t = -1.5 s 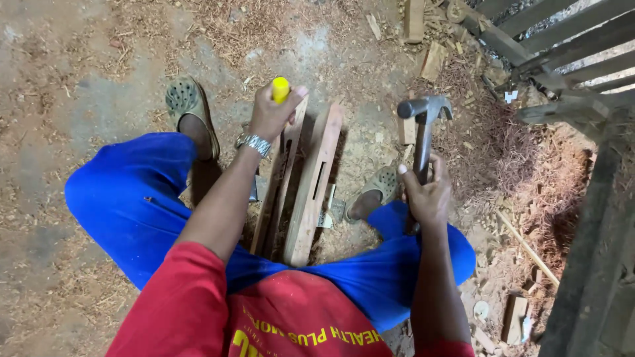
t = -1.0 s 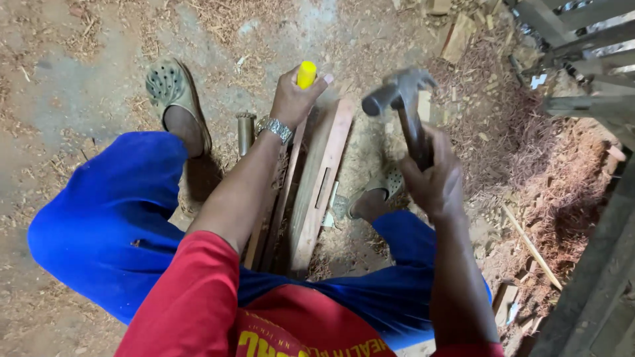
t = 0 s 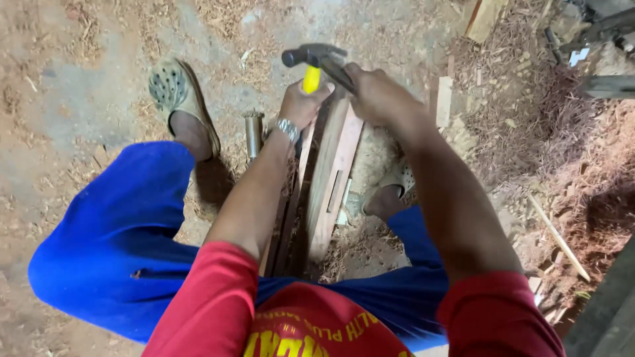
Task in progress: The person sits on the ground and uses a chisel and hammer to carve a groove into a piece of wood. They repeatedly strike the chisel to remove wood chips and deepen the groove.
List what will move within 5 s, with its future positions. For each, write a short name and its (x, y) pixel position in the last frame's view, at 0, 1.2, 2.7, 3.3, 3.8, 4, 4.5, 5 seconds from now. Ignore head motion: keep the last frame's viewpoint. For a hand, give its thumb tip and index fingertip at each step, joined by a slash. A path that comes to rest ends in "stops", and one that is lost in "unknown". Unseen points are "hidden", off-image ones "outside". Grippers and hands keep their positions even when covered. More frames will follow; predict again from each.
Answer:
yellow-handled chisel: (311, 85) (275, 126) (330, 174) (345, 193) (325, 197) (318, 200) (315, 151) (326, 149)
claw hammer: (330, 65) (515, 145) (527, 179) (457, 183) (413, 211) (403, 213) (422, 209) (430, 218)
left hand: (332, 88)/(322, 97) (290, 141)/(268, 116) (349, 184)/(344, 171) (366, 200)/(364, 184) (314, 231)/(331, 223) (324, 212)/(337, 204) (342, 152)/(331, 160) (353, 149)/(339, 154)
right hand: (366, 87)/(356, 58) (483, 167)/(515, 145) (506, 181)/(510, 177) (440, 199)/(454, 195) (400, 217)/(409, 207) (390, 218)/(399, 209) (399, 218)/(403, 213) (398, 227)/(405, 238)

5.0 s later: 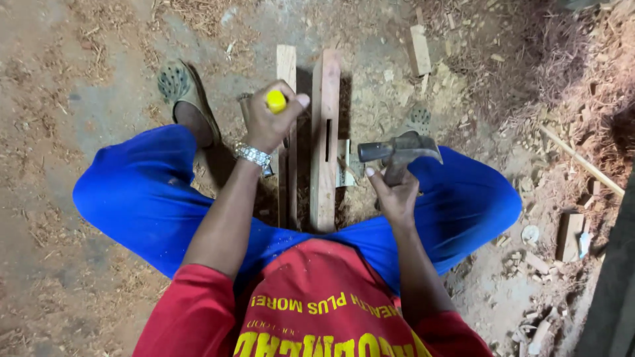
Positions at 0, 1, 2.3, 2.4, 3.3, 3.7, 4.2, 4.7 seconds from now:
yellow-handled chisel: (277, 103) hidden (288, 115) (290, 123) (276, 172) (256, 133) (292, 185) (289, 177)
claw hammer: (399, 159) (343, 105) (440, 55) (304, 122) (362, 151) (370, 155) (377, 156) (378, 159)
left hand: (300, 99)/(290, 107) (292, 115)/(286, 106) (308, 113)/(300, 122) (308, 120)/(306, 122) (294, 177)/(290, 173) (279, 147)/(281, 138) (288, 222)/(299, 218) (287, 214)/(297, 211)
right hand: (371, 172)/(380, 182) (324, 141)/(352, 130) (346, 124)/(373, 100) (333, 149)/(343, 130) (351, 180)/(367, 174) (356, 183)/(371, 169) (359, 183)/(378, 179) (362, 188)/(382, 186)

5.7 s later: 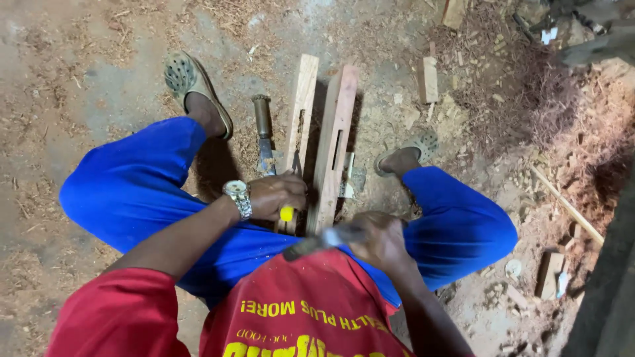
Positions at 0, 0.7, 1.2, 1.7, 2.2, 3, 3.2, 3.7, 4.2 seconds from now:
yellow-handled chisel: (291, 196) (288, 192) (289, 196) (278, 163) (284, 191) (283, 179) (286, 201) (286, 197) (256, 140)
claw hammer: (339, 237) (315, 228) (313, 234) (317, 234) (318, 244) (318, 233) (316, 241) (313, 228) (317, 234)
left hand: (282, 212)/(298, 207) (286, 209)/(295, 204) (287, 207)/(297, 204) (296, 163)/(300, 155) (280, 221)/(289, 216) (295, 190)/(304, 180) (285, 213)/(296, 207) (284, 213)/(299, 208) (274, 138)/(275, 135)
right hand: (346, 231)/(356, 225) (329, 242)/(331, 223) (329, 238)/(328, 227) (330, 241)/(328, 222) (324, 240)/(331, 233) (329, 235)/(333, 227) (321, 231)/(330, 227) (320, 232)/(324, 223) (330, 236)/(327, 225)

